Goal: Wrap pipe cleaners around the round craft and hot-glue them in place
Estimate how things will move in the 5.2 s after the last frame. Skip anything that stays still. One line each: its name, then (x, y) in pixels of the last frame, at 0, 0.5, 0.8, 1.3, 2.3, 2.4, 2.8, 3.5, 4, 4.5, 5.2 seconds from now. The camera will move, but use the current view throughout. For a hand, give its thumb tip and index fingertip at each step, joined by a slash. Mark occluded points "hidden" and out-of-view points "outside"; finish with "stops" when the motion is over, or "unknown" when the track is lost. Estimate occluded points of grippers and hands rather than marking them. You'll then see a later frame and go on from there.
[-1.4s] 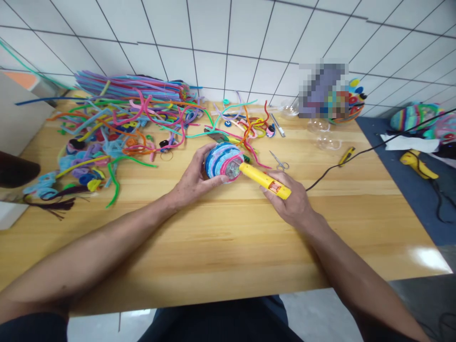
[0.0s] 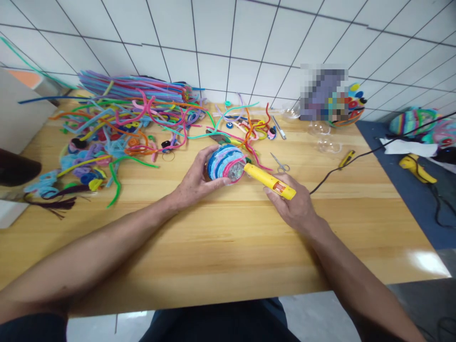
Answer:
yellow hot glue gun: (271, 182) (270, 182) (265, 187) stops
right hand: (267, 188)/(264, 181) (264, 189)/(262, 178) (258, 194)/(256, 182) (258, 197)/(254, 185) (259, 196)/(257, 187) (258, 197)/(256, 188) (260, 196)/(258, 185) (260, 198)/(257, 187) (261, 196)/(258, 187) (262, 195)/(260, 186) (260, 197)/(259, 190)

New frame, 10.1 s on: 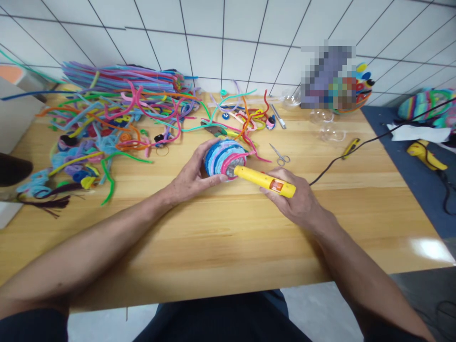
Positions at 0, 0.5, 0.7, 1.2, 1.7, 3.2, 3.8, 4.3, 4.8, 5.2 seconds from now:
yellow hot glue gun: (265, 181) (264, 182) (267, 178) (265, 180) (309, 144) (307, 141) stops
right hand: (262, 188)/(259, 182) (261, 189)/(258, 182) (262, 186)/(262, 181) (261, 187)/(260, 180) (296, 152)/(294, 155) (228, 162)/(232, 163) stops

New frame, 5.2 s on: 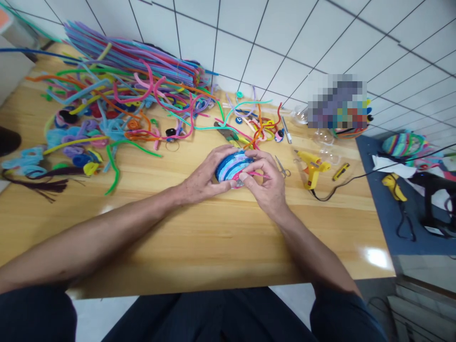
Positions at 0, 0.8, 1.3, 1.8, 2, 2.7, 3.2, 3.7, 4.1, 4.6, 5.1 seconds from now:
left hand: (234, 187)/(240, 151) (234, 186)/(238, 151) (234, 188)/(239, 153) (233, 186)/(236, 153) (233, 186)/(237, 153) (234, 186)/(234, 155) (234, 187)/(233, 154) (233, 182)/(230, 153) stops

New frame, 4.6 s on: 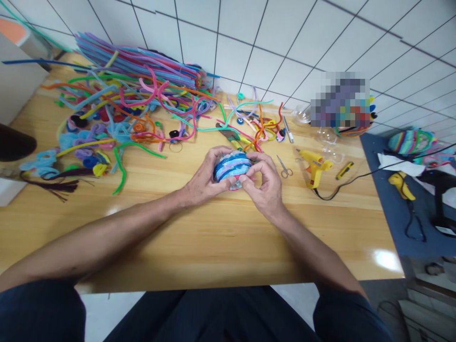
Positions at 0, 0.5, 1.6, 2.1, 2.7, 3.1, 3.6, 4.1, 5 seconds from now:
left hand: (236, 184)/(231, 154) (237, 183)/(231, 154) (235, 195)/(236, 152) (233, 191)/(235, 150) (233, 180)/(231, 148) (233, 176)/(230, 147) (233, 177)/(229, 147) (236, 177)/(230, 147) (238, 179)/(234, 148)
right hand: (239, 175)/(246, 178) (239, 176)/(245, 179) (243, 171)/(248, 173) (243, 169)/(248, 172) (240, 174)/(246, 163) (230, 182)/(249, 152) (231, 182)/(250, 149) (230, 184)/(247, 152) (234, 184)/(240, 155)

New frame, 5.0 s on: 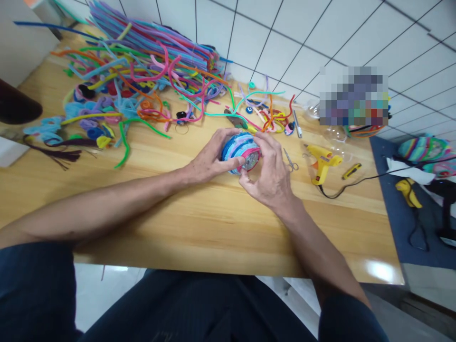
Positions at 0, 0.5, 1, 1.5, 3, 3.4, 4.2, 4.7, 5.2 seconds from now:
left hand: (244, 164)/(242, 134) (244, 163)/(243, 134) (243, 163)/(243, 134) (242, 158)/(241, 131) (240, 155)/(240, 129) (241, 156)/(242, 130) (242, 172)/(242, 131) stops
right hand: (238, 170)/(248, 138) (240, 169)/(249, 140) (240, 169)/(251, 138) (243, 168)/(253, 133) (240, 166)/(255, 130) (240, 166)/(253, 132) (239, 167)/(251, 135) (253, 157)/(245, 144) (254, 158)/(246, 149)

